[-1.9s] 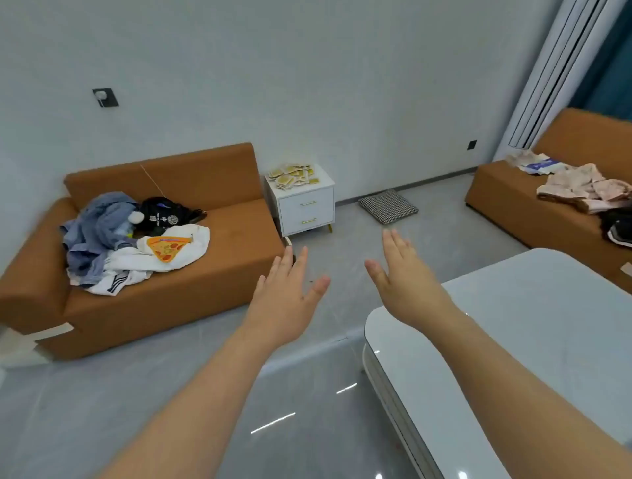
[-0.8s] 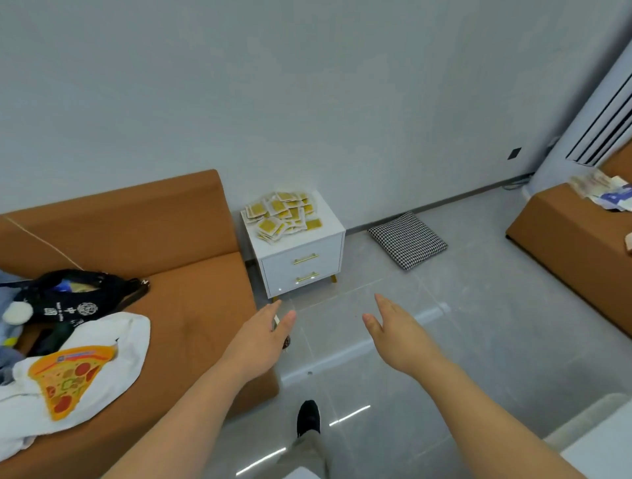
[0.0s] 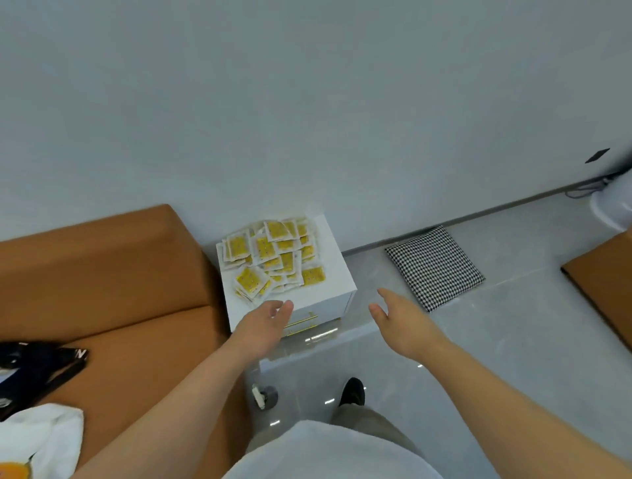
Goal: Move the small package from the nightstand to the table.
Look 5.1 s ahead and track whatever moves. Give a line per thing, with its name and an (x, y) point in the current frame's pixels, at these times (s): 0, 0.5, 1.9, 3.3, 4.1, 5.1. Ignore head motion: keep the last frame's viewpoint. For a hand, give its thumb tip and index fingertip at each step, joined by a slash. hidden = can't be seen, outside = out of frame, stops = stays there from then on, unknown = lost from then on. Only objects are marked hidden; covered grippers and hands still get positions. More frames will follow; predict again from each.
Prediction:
bunch of yellow packets: (253, 283) (253, 283) (249, 281) (250, 282) (248, 284) (236, 260)
left hand: (291, 299)/(284, 301) (256, 248)/(256, 259) (246, 272)/(242, 284) (245, 273)/(246, 279) (239, 277)/(238, 279) (224, 253)/(222, 254)
right hand: (374, 303)/(381, 289) (319, 233)/(326, 239) (280, 244)/(284, 254) (281, 241)/(287, 254) (290, 248)/(291, 248) (293, 238)/(293, 236)

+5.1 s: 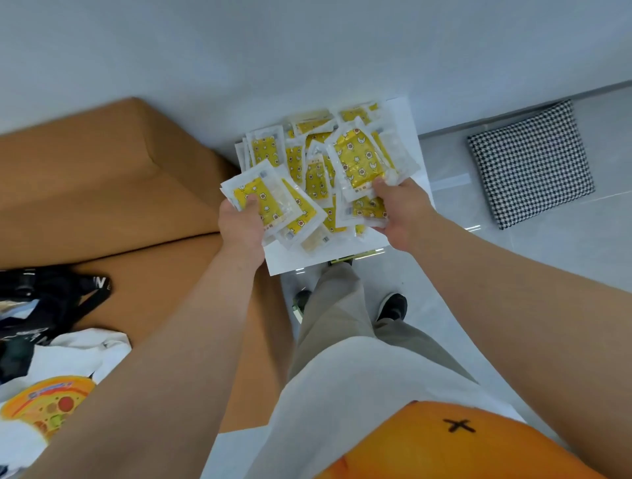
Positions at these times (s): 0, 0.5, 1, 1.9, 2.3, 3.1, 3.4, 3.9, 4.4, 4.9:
bunch of yellow packets: (275, 205) (300, 177) (499, 155) outside outside outside outside outside outside outside
bunch of yellow packets: (365, 170) (432, 155) outside outside outside outside outside outside outside outside
left hand: (254, 196)/(250, 194) (279, 164)/(279, 160) (527, 112)/(475, 110) outside outside outside outside outside outside outside
right hand: (372, 180)/(373, 174) (435, 169)/(436, 163) outside outside outside outside outside outside outside outside

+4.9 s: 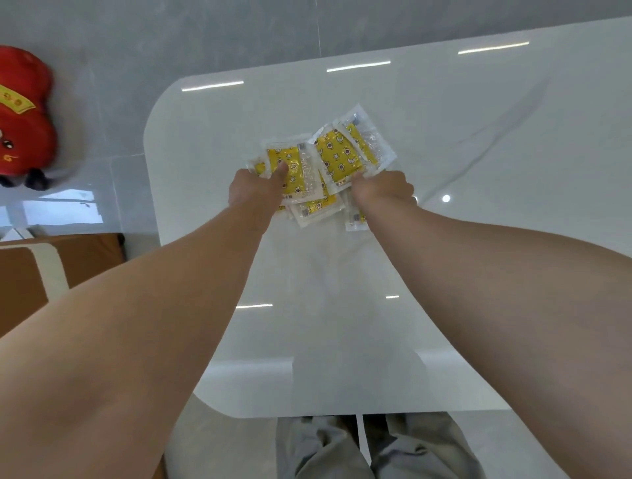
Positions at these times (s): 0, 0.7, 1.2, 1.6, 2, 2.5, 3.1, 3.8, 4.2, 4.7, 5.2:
bunch of yellow packets: (294, 178) (282, 190) (282, 190) hidden hidden hidden hidden hidden hidden hidden hidden
left hand: (283, 159)/(262, 177) outside outside outside outside outside outside outside outside outside outside
right hand: (359, 169)/(386, 181) (293, 365)/(304, 332) outside outside outside outside outside outside outside outside outside

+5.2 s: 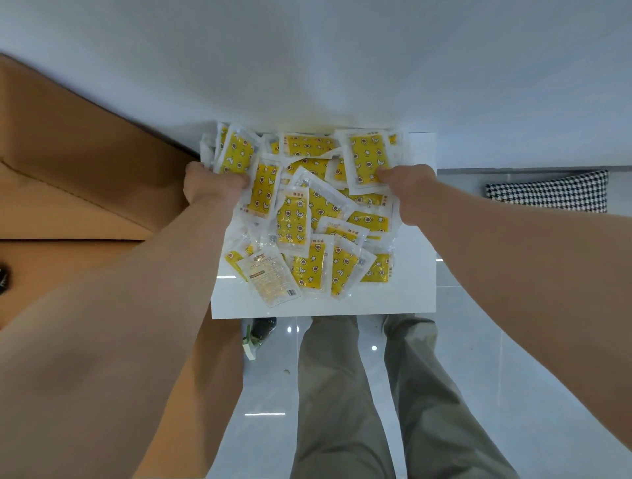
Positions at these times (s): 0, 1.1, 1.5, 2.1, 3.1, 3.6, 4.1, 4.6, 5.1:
stack of yellow packets: (235, 154) (254, 195) (262, 198) (290, 209) (286, 231) (499, 166) outside outside outside
bunch of yellow packets: (369, 160) (420, 178) (422, 180) (452, 186) (585, 220) outside hidden outside outside
single yellow and white packet: hidden hidden hidden hidden hidden outside outside (620, 421) (530, 389)
left hand: (253, 174)/(215, 169) (277, 201)/(253, 197) (286, 207)/(264, 203) (314, 216)/(287, 212) (320, 233)/(264, 229) (488, 200)/(443, 176) outside outside outside
right hand: (373, 168)/(389, 173) (429, 185)/(429, 187) (434, 184)/(431, 184) (463, 189)/(459, 188) (562, 212)/(561, 207) outside outside outside outside

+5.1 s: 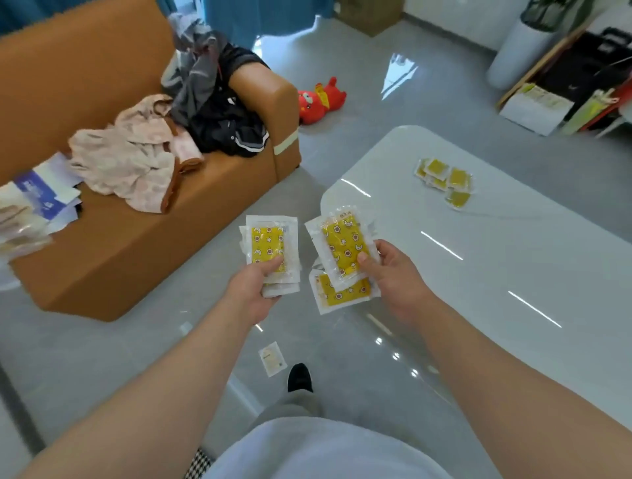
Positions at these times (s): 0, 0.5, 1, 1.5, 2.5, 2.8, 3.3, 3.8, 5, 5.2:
stack of yellow packets: (271, 253) (402, 159) (453, 156) (450, 177) (415, 180) hidden hidden hidden hidden hidden
bunch of yellow packets: (343, 258) (459, 178) (482, 148) (475, 192) (434, 188) hidden hidden hidden hidden hidden
single yellow and white packet: (273, 359) (273, 359) (273, 359) (273, 359) (273, 359) (273, 359) (273, 359) (271, 360) outside outside
left hand: (286, 263)/(283, 255) (400, 186)/(385, 186) (441, 183)/(431, 181) (441, 197)/(429, 196) (306, 268)/(308, 266) (266, 358)/(266, 357) (254, 401)/(256, 400) (266, 397)/(266, 395) outside outside
right hand: (359, 256)/(355, 251) (458, 201)/(456, 197) (471, 174)/(472, 170) (470, 212)/(468, 213) (340, 237)/(342, 238) (294, 304)/(296, 304) (266, 362)/(270, 359) (260, 362)/(272, 358) outside outside

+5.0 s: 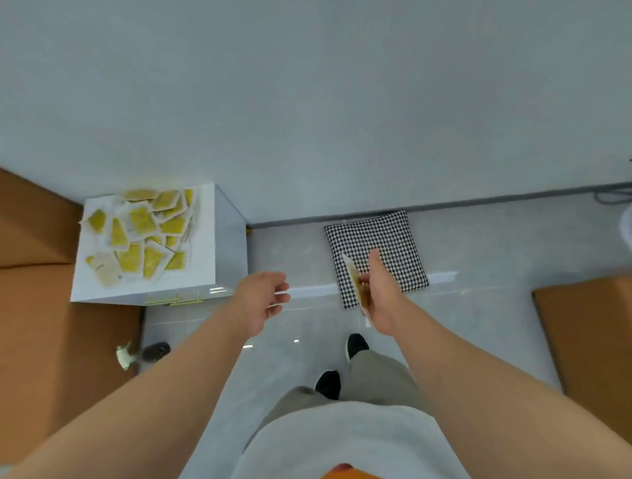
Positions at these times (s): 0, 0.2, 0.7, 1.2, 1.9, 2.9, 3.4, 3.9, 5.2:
single yellow and white packet: (355, 284) (337, 256) (253, 211) (167, 202) (181, 207) (176, 200) (181, 192) (156, 185) (276, 429)
bunch of yellow packets: (133, 224) (133, 224) (133, 224) (133, 224) (134, 219) (116, 215) (87, 203) (38, 183) (243, 290)
bunch of yellow packets: (175, 218) (175, 218) (175, 218) (175, 218) (175, 218) (169, 213) (170, 205) (142, 198) (266, 381)
left hand: (283, 277)/(284, 279) (256, 265)/(257, 267) (162, 244)/(164, 245) (107, 223)/(98, 227) (136, 221)/(110, 228) (116, 216)/(111, 222) (91, 206)/(83, 208) (46, 187)/(39, 191) (242, 293)/(249, 282)
right hand: (368, 254)/(351, 279) (332, 247)/(328, 255) (248, 210)/(248, 210) (157, 199)/(162, 200) (174, 201)/(194, 203) (174, 198)/(175, 198) (172, 191)/(186, 194) (144, 183)/(160, 185) (266, 426)/(285, 417)

